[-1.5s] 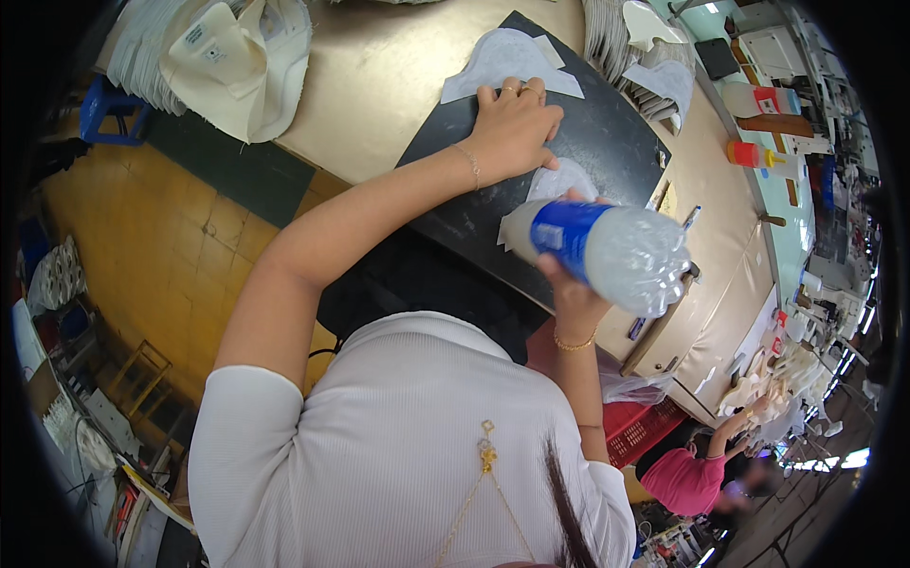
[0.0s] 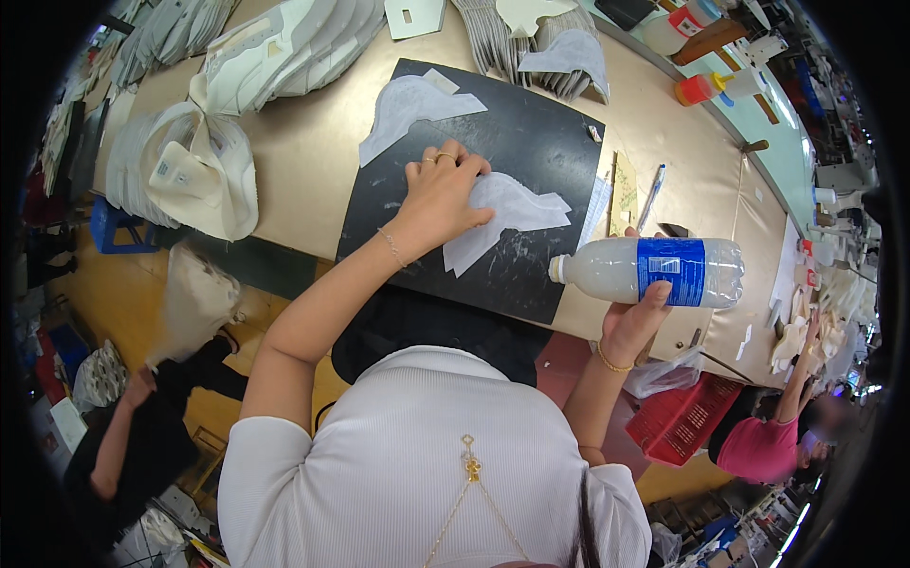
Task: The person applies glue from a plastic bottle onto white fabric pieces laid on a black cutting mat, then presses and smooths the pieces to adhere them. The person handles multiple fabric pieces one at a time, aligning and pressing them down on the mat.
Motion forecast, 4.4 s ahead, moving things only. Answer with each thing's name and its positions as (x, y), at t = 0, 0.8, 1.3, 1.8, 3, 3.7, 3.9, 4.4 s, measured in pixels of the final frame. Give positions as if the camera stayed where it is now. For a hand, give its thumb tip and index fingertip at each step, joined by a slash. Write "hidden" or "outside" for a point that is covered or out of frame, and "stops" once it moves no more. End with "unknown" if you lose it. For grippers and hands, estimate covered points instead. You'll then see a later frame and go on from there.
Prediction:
plastic glue bottle with blue label: (651, 271) (659, 272) (653, 242) (534, 143) (596, 206) (589, 196) (648, 195) (648, 190)
white arched fabric piece: (505, 199) (547, 192) (544, 139) stops
white arched fabric piece: hidden (485, 220) (506, 198) (495, 213) (492, 198) stops
left hand: (484, 217)/(481, 170) (536, 169)/(544, 143) (487, 230)/(498, 200) (472, 257)/(485, 233) stops
right hand: (663, 286)/(663, 239) (672, 287)/(670, 246) (641, 247)/(666, 210) (483, 184)/(515, 151) (531, 213)/(570, 181) (540, 205)/(586, 180) (595, 191)/(629, 180) (592, 181)/(627, 164)

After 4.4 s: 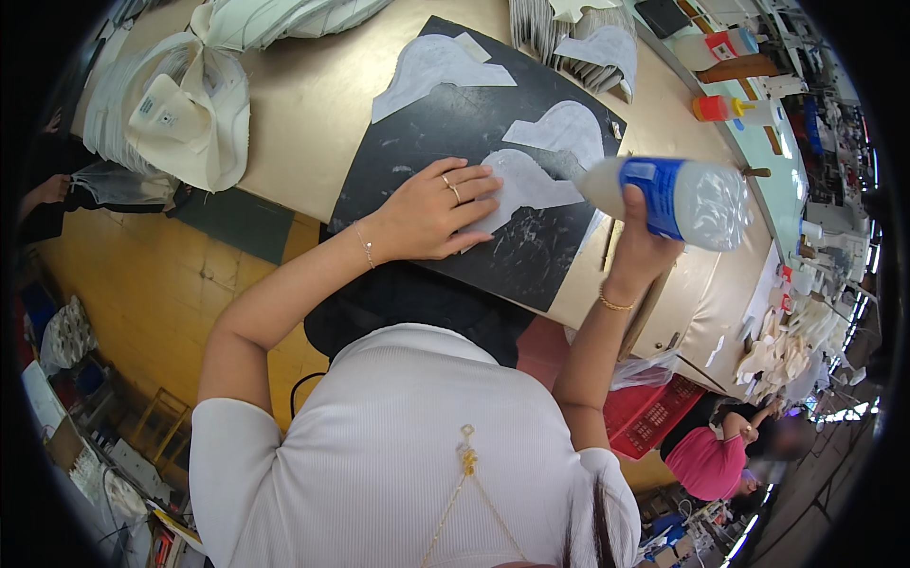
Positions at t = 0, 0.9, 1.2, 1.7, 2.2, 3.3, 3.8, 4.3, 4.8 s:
plastic glue bottle with blue label: (668, 199) (557, 191) (537, 166) (494, 216) (487, 253) (484, 278) (474, 239) (517, 250) (681, 235)
left hand: (481, 235)/(490, 210) (464, 210)/(476, 184) (463, 210)/(475, 186) (460, 203)/(478, 188) (456, 200)/(476, 189) (456, 197)/(479, 193) (453, 191)/(478, 189) (445, 193)/(472, 188) (467, 45)/(450, 40)
right hand: (617, 179)/(651, 170) (521, 197)/(571, 166) (520, 177)/(565, 151) (502, 215)/(550, 172) (466, 261)/(508, 202) (492, 261)/(565, 209) (461, 260)/(506, 196) (472, 271)/(501, 224) (635, 236)/(622, 189)

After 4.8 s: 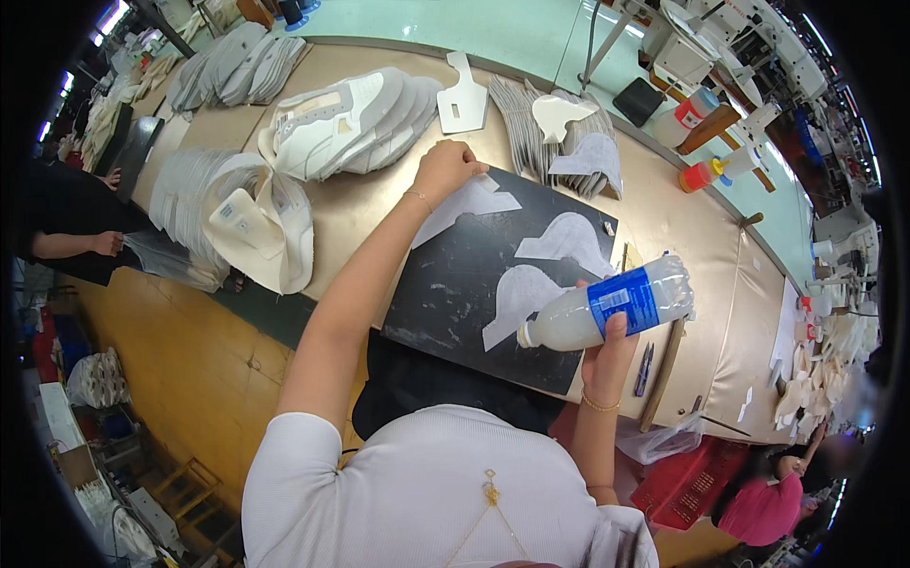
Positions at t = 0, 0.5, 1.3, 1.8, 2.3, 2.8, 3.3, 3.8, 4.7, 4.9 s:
plastic glue bottle with blue label: (611, 308) (671, 307) (705, 259) (682, 148) (688, 145) (676, 149) stops
small white rectangular patch: (485, 183) (525, 168) (659, 237) (706, 133) (714, 124) stops
cream curved reinforcement piece: (559, 114) (559, 114) (559, 114) (559, 114) (559, 114) (559, 114) (559, 114) (553, 124) (554, 320) (556, 325)
left hand: (482, 172)/(469, 168) (510, 152)/(503, 159) (542, 209)/(538, 208) (486, 297)/(488, 272) (480, 298)/(494, 273) (486, 307)/(487, 274) (488, 337)/(500, 293) (475, 306)/(474, 268) (549, 296)/(554, 256) (551, 295)/(557, 267)
right hand: (621, 317)/(615, 279) (649, 318)/(666, 272) (721, 270)/(691, 221) (680, 156)/(665, 137) (684, 154)/(664, 129) (685, 168)/(668, 151) (636, 218)/(634, 213) (563, 138)/(566, 133) (580, 277)/(565, 260) (576, 284)/(565, 272)

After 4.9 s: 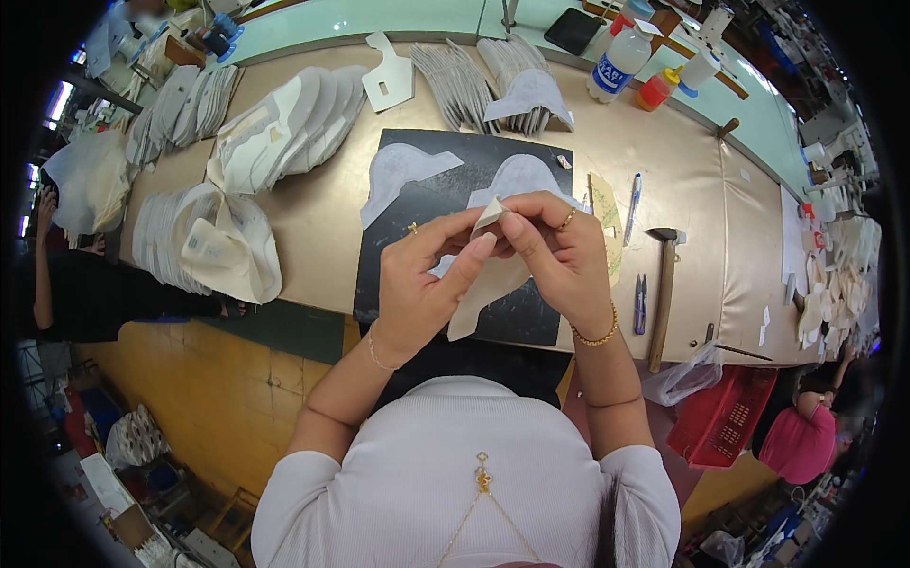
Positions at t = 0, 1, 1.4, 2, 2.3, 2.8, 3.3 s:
cream curved reinforcement piece: (491, 270) (709, 272) (492, 323) (476, 310) (472, 295) (473, 272) (404, 185)
cream curved reinforcement piece: hidden (292, 208) (375, 370) (403, 364) (402, 353) (388, 373) (358, 302)
left hand: (482, 240)/(486, 210) (238, 235)/(242, 219) (438, 285)/(462, 309) (448, 301)/(457, 308) (431, 298)/(438, 300) (435, 305)/(432, 316) (379, 224)/(382, 245)
right hand: (504, 221)/(492, 212) (746, 299)/(741, 282) (494, 319)/(493, 315) (488, 323)/(491, 246) (502, 312)/(489, 299) (514, 265)/(509, 263) (439, 172)/(444, 175)

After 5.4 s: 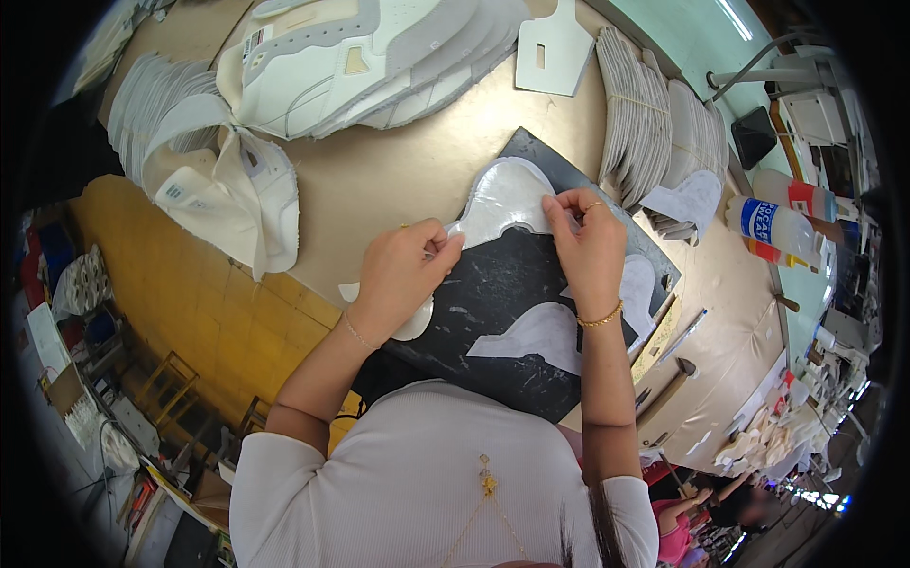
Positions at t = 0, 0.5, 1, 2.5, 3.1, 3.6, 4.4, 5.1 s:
cream curved reinforcement piece: (506, 196) (506, 197) (514, 202) (493, 207) (517, 201) (514, 201) (501, 194) (539, 258)
cream curved reinforcement piece: (409, 318) (404, 317) (394, 315) (387, 310) (387, 295) (387, 292) (386, 285) (469, 408)
left hand: (460, 239)/(439, 251) (455, 241)/(428, 258) (454, 243)/(418, 262) (448, 245)/(421, 256) (453, 238)/(426, 243) (447, 231)/(421, 240) (445, 231)/(426, 236) (490, 359)/(528, 313)
right hand: (549, 201)/(560, 207) (550, 202)/(564, 199) (576, 238)/(589, 218) (472, 237)/(510, 159) (517, 248)/(565, 185) (509, 256)/(537, 200) (486, 233)/(506, 174) (493, 383)/(511, 364)

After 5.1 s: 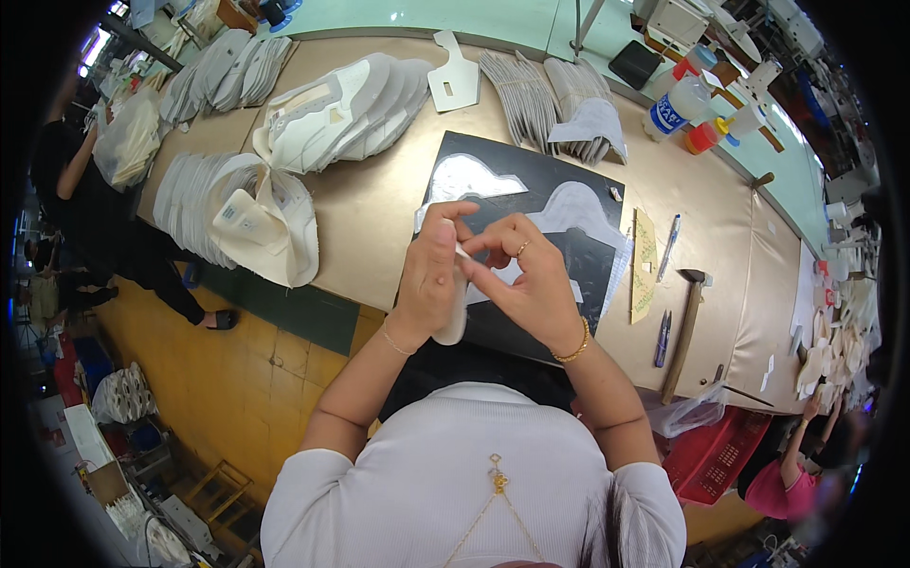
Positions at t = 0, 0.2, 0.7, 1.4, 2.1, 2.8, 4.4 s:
cream curved reinforcement piece: (454, 301) (508, 301) (514, 284) (520, 270) (501, 261) (455, 266) (421, 399)
cream curved reinforcement piece: hidden hidden hidden hidden (523, 303) (495, 320) (517, 360)
left hand: (439, 222)/(472, 212) (493, 258)/(498, 235) (504, 265)/(511, 236) (508, 264)/(520, 241) (468, 232)/(484, 235) (414, 209)/(429, 213) (492, 390)/(484, 382)
right hand: (465, 272)/(472, 250) (501, 258)/(502, 249) (520, 263)/(525, 253) (524, 263)/(532, 258) (529, 315)/(543, 290) (518, 347)/(507, 348) (613, 128)/(622, 121)

